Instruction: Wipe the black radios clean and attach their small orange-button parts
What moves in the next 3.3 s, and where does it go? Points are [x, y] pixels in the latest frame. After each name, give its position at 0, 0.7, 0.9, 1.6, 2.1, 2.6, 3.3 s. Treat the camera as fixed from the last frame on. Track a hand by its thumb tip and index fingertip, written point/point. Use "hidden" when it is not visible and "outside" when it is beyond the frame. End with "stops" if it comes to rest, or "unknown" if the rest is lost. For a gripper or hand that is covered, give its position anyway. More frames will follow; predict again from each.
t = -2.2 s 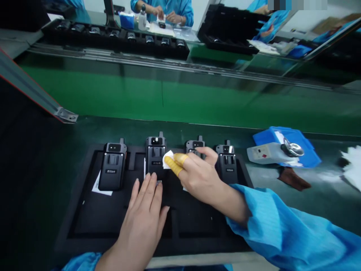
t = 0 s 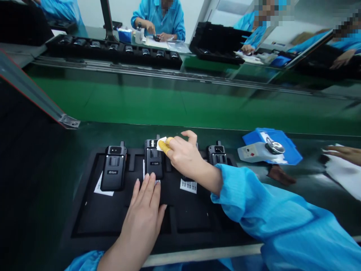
small white cleaning wipe: [161, 144] [128, 151] [109, 152] [121, 149] [125, 156] [115, 173] [119, 174]
left hand: [158, 200]/[161, 184] [120, 205]/[121, 189] stops
right hand: [167, 147]/[166, 152] [134, 151]/[135, 155] [115, 154]/[118, 157] [127, 151]/[132, 159] [130, 159]/[134, 167] [118, 176]/[122, 182] [124, 178]/[128, 183]

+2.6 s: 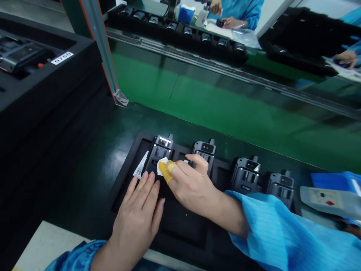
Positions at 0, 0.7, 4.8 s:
small white cleaning wipe: [162, 166] [166, 167] outside
right hand: [169, 171]/[166, 177] [174, 175]/[171, 179] outside

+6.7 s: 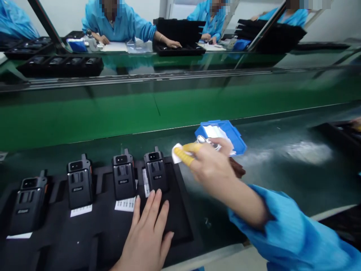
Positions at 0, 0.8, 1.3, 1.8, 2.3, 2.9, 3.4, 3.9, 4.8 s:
small white cleaning wipe: [177, 154] [150, 155] [164, 153] [159, 158] [158, 158] [160, 153] [210, 146] [177, 169] [148, 177]
left hand: [162, 224]/[168, 202] [169, 222]/[168, 202] [168, 225]/[169, 202] [168, 223]/[169, 203] [164, 226]/[169, 202] [162, 225]/[168, 203] [163, 225]/[168, 203] [163, 225]/[167, 204] [148, 230]/[150, 206]
right hand: [190, 155]/[180, 158] [158, 159]/[154, 159] [171, 157]/[169, 162] [167, 159]/[164, 162] [167, 157]/[163, 160] [166, 156]/[162, 158] [224, 152]/[218, 156] [189, 171]/[181, 171] [158, 180]/[155, 183]

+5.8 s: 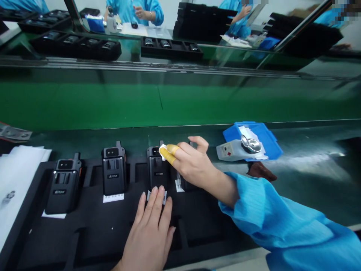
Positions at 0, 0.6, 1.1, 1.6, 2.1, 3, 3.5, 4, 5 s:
small white cleaning wipe: [163, 152] [167, 152] [139, 149] [105, 155] [111, 156] [111, 149] [119, 153] [128, 149] [124, 169]
left hand: [169, 219]/[172, 199] [169, 220]/[171, 199] [130, 224]/[137, 202] [123, 219]/[128, 197] [126, 219]/[127, 197] [126, 219]/[128, 198] [126, 219]/[128, 198] [126, 219]/[128, 198] [122, 221]/[126, 201]
right hand: [169, 156]/[165, 156] [175, 158]/[173, 163] [147, 152]/[144, 155] [113, 157]/[110, 157] [118, 158]/[118, 161] [115, 152]/[117, 155] [125, 158]/[127, 165] [133, 152]/[135, 159] [131, 173]/[132, 177]

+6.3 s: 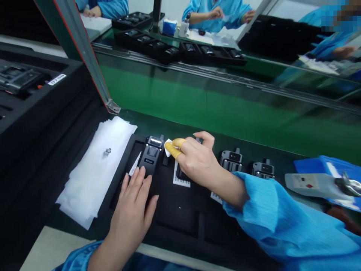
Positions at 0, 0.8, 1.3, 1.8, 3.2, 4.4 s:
small white cleaning wipe: [168, 148] [153, 141] [162, 142] [174, 145] [169, 143] [206, 211]
left hand: [152, 193]/[152, 177] [153, 192]/[152, 175] [154, 192]/[151, 175] [153, 191]/[152, 175] [153, 191]/[152, 176] [153, 187]/[147, 165]
right hand: [177, 148]/[172, 150] [159, 142]/[157, 146] [171, 147]/[166, 151] [184, 148]/[178, 153] [177, 144]/[175, 153] [228, 220]/[212, 226]

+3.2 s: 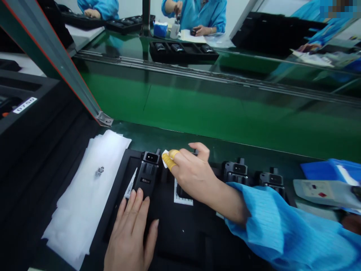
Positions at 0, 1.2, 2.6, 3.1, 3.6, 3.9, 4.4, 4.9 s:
small white cleaning wipe: [165, 158] [212, 240] [233, 267] outside [359, 259] [333, 249] [352, 264] [352, 264]
black handheld radio: [147, 175] [147, 175] [156, 197] [153, 178] [143, 163] [140, 157] [140, 159] [151, 170]
black handheld radio: [271, 184] [271, 184] [271, 184] [271, 184] [271, 184] [271, 184] [265, 191] hidden
left hand: [151, 217]/[149, 198] [150, 214]/[142, 190] [156, 223]/[144, 217] [161, 208]/[140, 197] [136, 169]/[151, 163] [125, 168]/[140, 161] [132, 172]/[121, 161] [146, 193]/[124, 169]
right hand: [175, 160]/[173, 169] [238, 252]/[221, 259] outside outside outside/[357, 266] outside/[331, 261] [262, 217]/[296, 199] unknown

